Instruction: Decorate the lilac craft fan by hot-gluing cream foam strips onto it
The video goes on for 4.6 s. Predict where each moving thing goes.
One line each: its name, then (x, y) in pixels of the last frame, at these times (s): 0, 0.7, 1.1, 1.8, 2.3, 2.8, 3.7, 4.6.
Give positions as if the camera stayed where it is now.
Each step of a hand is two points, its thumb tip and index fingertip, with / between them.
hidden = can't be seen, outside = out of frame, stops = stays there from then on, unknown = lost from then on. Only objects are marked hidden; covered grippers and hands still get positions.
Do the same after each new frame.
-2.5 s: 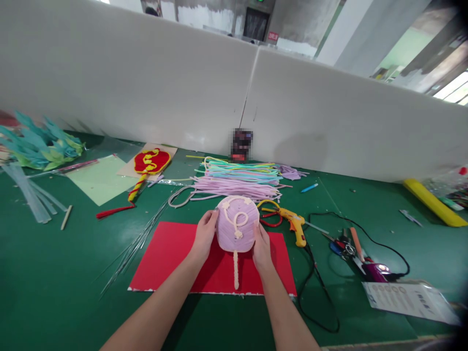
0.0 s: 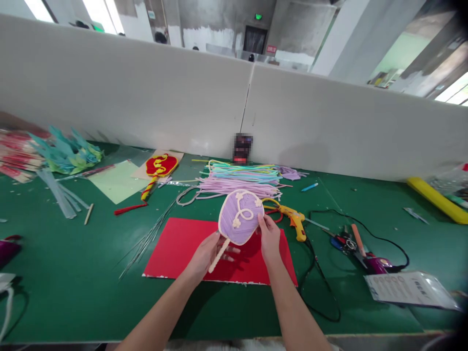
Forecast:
lilac craft fan with cream trim: (239, 218) (235, 233) (221, 235) (213, 235) (230, 246) (231, 243) stops
yellow hot glue gun: (295, 218) (297, 220) (296, 217) (308, 212) (295, 210) (270, 212) (260, 234) (260, 236)
left hand: (224, 231)/(232, 232) (220, 252)/(219, 242) (214, 260)/(212, 247) (206, 267)/(208, 256) (222, 256)/(228, 253) (228, 234)/(233, 233) (228, 244)/(233, 246) (229, 245)/(232, 247)
right hand: (260, 215)/(256, 216) (302, 218)/(302, 220) (296, 220)/(302, 217) (303, 217)/(310, 217) (282, 221)/(300, 215) (268, 225)/(277, 213) (263, 247)/(267, 233) (265, 248)/(266, 234)

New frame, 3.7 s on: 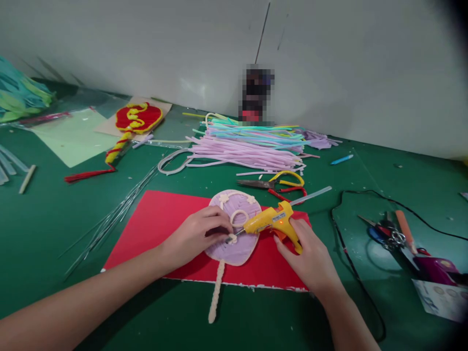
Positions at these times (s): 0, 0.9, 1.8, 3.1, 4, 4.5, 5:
yellow hot glue gun: (276, 220) (276, 223) (276, 223) (282, 221) (334, 203) (337, 206) (337, 206)
right hand: (278, 237)/(283, 219) (281, 239)/(283, 219) (283, 238)/(281, 221) (287, 238)/(291, 220) (330, 209)/(341, 213) (243, 268)/(235, 260) (241, 267)/(231, 259)

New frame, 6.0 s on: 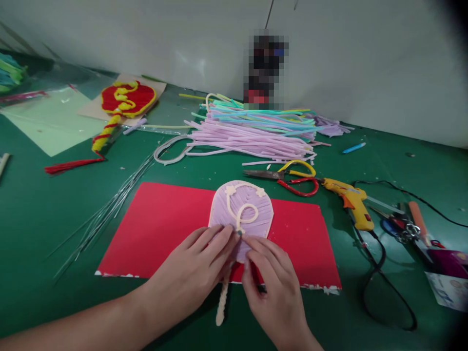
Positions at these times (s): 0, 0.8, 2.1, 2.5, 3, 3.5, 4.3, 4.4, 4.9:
yellow hot glue gun: (350, 198) (350, 198) (350, 198) (351, 192) (360, 186) stops
right hand: (251, 264)/(242, 256) (253, 264)/(242, 255) (345, 222)/(349, 211) (352, 208)/(365, 219) (341, 209)/(342, 203) (252, 261)/(244, 256) (249, 259)/(242, 255) stops

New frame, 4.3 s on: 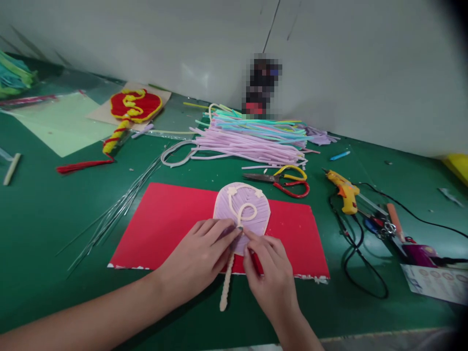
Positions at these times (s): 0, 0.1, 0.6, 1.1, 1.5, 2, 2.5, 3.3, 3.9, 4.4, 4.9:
left hand: (227, 245)/(241, 233) (227, 245)/(241, 233) (226, 247)/(238, 233) (227, 249)/(238, 233) (226, 249)/(238, 234) (227, 248)/(238, 233) (226, 248)/(238, 234) (228, 244)/(241, 231) (224, 236)/(241, 228) (226, 246)/(238, 236) (226, 247)/(240, 233)

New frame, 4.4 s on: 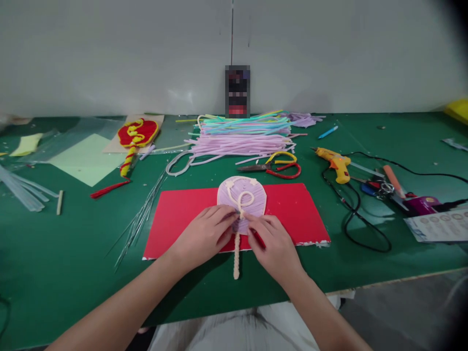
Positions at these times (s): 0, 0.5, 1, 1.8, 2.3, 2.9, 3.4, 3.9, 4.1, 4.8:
left hand: (231, 228)/(241, 219) (231, 229)/(241, 216) (231, 228)/(242, 218) (215, 207)/(220, 195) (218, 210)/(220, 196) (218, 210)/(213, 198) (217, 211)/(218, 198) (219, 213)/(221, 192) (232, 226)/(238, 202) (238, 232)/(241, 207)
right hand: (252, 232)/(245, 229) (252, 233)/(245, 221) (252, 233)/(243, 220) (271, 221)/(267, 211) (270, 220)/(267, 207) (272, 217)/(270, 206) (268, 218)/(266, 205) (264, 223)/(258, 205) (252, 230)/(246, 207) (251, 189)/(243, 170)

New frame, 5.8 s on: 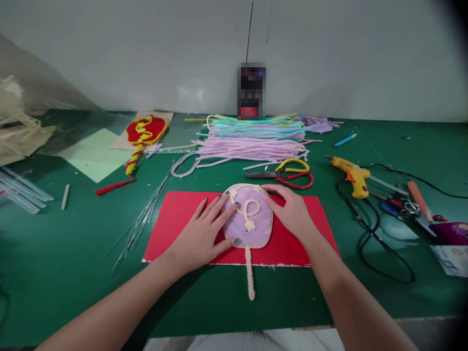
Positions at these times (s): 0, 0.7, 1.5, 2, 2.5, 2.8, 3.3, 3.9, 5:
yellow hot glue gun: (354, 174) (354, 174) (354, 174) (354, 174) (354, 171) (356, 170) (308, 157) (269, 171) (267, 174)
right hand: (266, 196)/(262, 188) (267, 196)/(263, 187) (260, 200)/(251, 195) (311, 181)/(305, 174) (343, 173)/(353, 178) (350, 174)/(367, 177) (309, 173)/(316, 157) (277, 182)/(273, 168) (276, 181)/(270, 171)

